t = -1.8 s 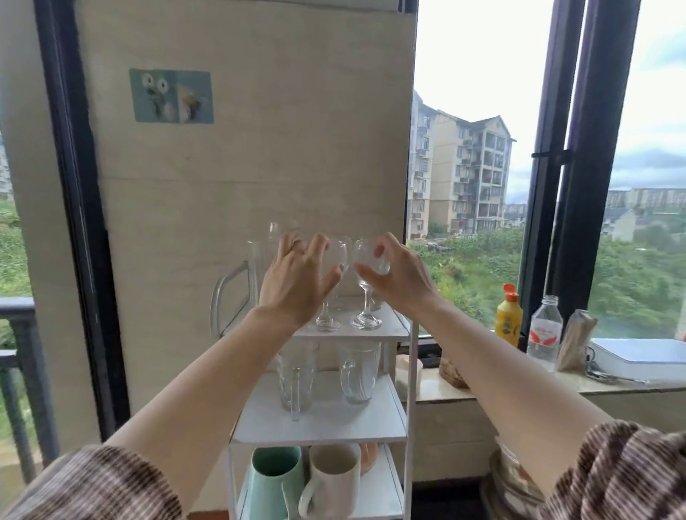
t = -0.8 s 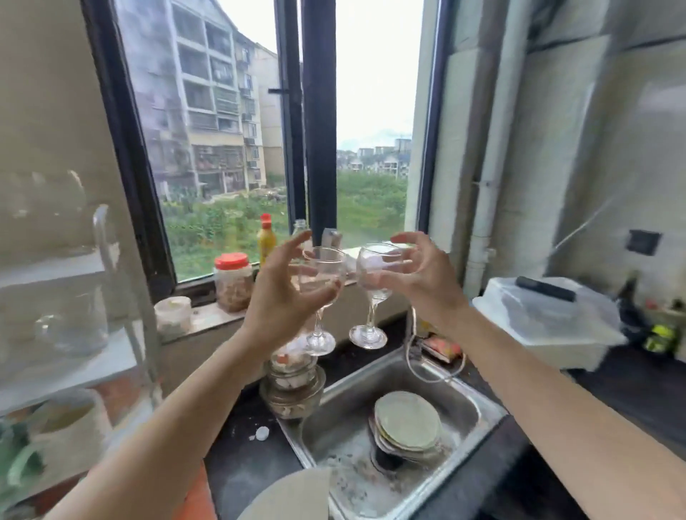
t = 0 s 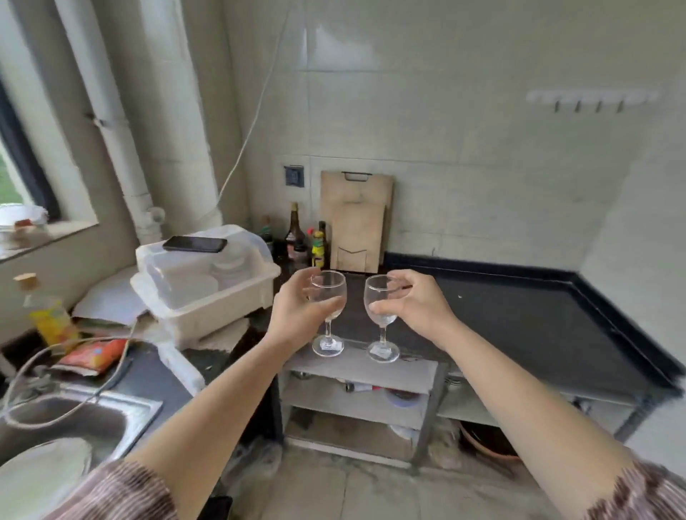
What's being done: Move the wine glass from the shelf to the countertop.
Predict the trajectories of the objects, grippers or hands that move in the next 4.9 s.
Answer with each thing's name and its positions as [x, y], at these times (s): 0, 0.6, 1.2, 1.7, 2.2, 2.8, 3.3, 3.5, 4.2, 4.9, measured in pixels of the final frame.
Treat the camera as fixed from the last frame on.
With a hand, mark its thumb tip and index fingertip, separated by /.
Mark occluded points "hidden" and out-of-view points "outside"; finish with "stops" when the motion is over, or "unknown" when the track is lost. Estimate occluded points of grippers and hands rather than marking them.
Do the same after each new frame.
small wine glass: [328, 306] [427, 264] [425, 256] [421, 255] stops
small wine glass: [382, 310] [460, 268] [443, 258] [436, 259] stops
left hand: [344, 300]/[323, 270] [439, 257]/[423, 239] [435, 253]/[425, 242] [428, 251]/[425, 245] [427, 255]/[413, 243] [377, 258]/[368, 255] [247, 360]/[225, 358] [98, 477]/[56, 482] unknown
right hand: [368, 308]/[384, 274] [454, 262]/[464, 248] [441, 256]/[445, 246] [435, 255]/[438, 247] [435, 256]/[439, 247] [390, 263]/[388, 253] [276, 343]/[265, 325] [169, 413]/[150, 387] unknown

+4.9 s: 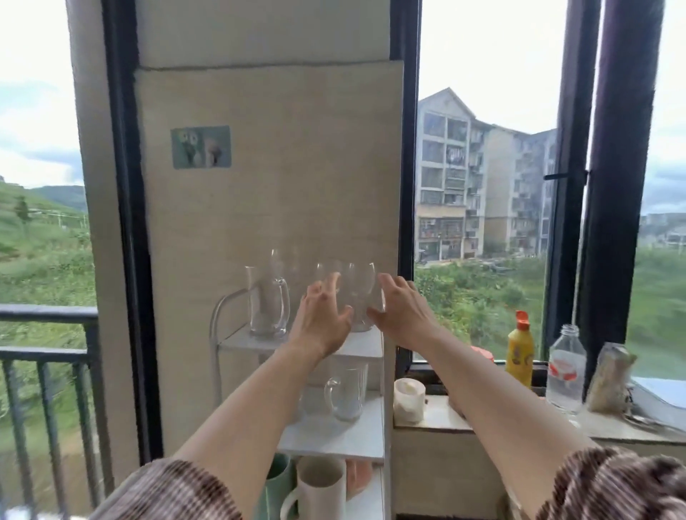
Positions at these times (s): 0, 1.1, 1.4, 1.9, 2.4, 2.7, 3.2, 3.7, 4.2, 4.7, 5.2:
small wine glass: [328, 281] [307, 286] [380, 363] outside hidden hidden hidden hidden hidden hidden hidden
small wine glass: [360, 289] [364, 289] [460, 368] hidden hidden hidden hidden hidden hidden hidden hidden
left hand: [350, 304]/[334, 270] [326, 278]/[297, 244] [411, 363]/[365, 299] unknown
right hand: [366, 306]/[375, 282] [350, 283]/[382, 249] [440, 365]/[478, 312] unknown

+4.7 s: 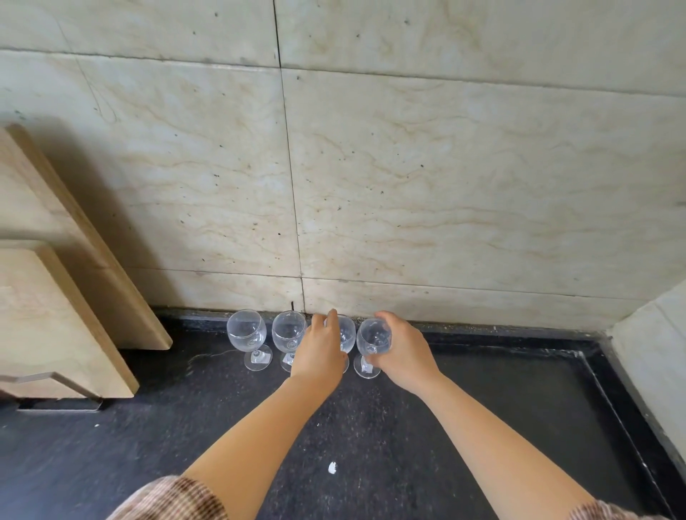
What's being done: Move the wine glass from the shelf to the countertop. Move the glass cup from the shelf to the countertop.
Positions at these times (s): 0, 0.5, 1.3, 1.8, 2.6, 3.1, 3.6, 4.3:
left hand: [337, 351]/[331, 309] [311, 356]/[307, 313] unknown
right hand: [363, 354]/[374, 311] [344, 339]/[354, 309] unknown

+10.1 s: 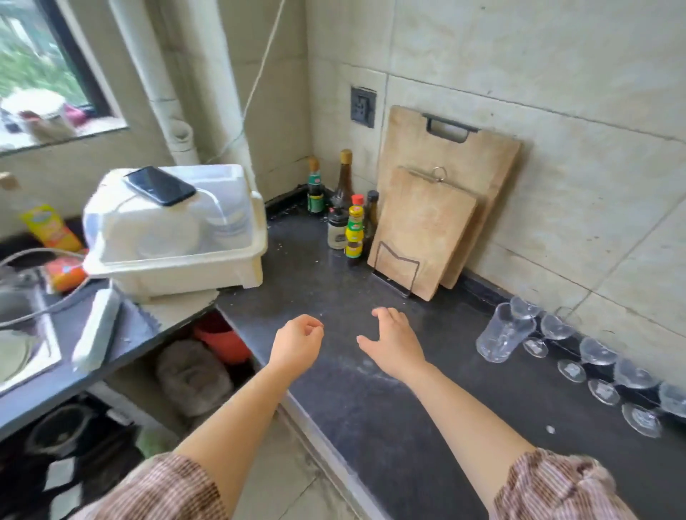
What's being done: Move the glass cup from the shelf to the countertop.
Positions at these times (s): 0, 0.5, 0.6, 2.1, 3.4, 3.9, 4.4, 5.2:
faceted glass cup with handle: hidden hidden hidden hidden hidden outside outside [433, 441]
ribbed glass cup with handle: hidden hidden hidden hidden hidden outside outside [500, 497]
left hand: [317, 327]/[324, 327] outside outside unknown
right hand: [358, 332]/[373, 309] outside outside unknown

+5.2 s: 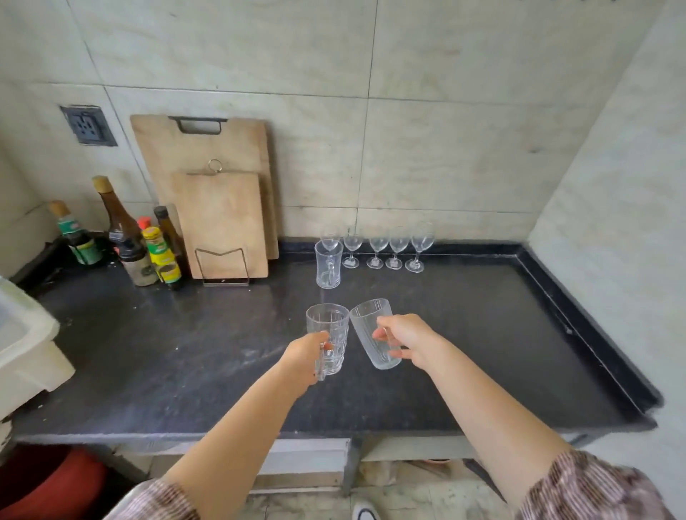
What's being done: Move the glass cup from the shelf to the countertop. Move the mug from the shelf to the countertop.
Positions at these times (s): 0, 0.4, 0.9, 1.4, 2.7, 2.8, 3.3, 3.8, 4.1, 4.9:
faceted glass cup with handle: [328, 338] [368, 274] [367, 251] [365, 248] [362, 271] [362, 271] hidden hidden hidden hidden
ribbed glass cup with handle: [376, 333] [402, 271] [396, 247] [392, 245] [390, 275] [390, 275] hidden hidden hidden hidden
left hand: [327, 337]/[332, 348] [359, 284]/[366, 291] [359, 269]/[367, 275] [358, 270]/[366, 275] [153, 450]/[143, 442] outside unknown
right hand: [380, 322]/[374, 332] [401, 274]/[398, 283] [391, 265]/[388, 272] [386, 272]/[380, 277] [205, 417]/[205, 397] [126, 507]/[126, 472] unknown

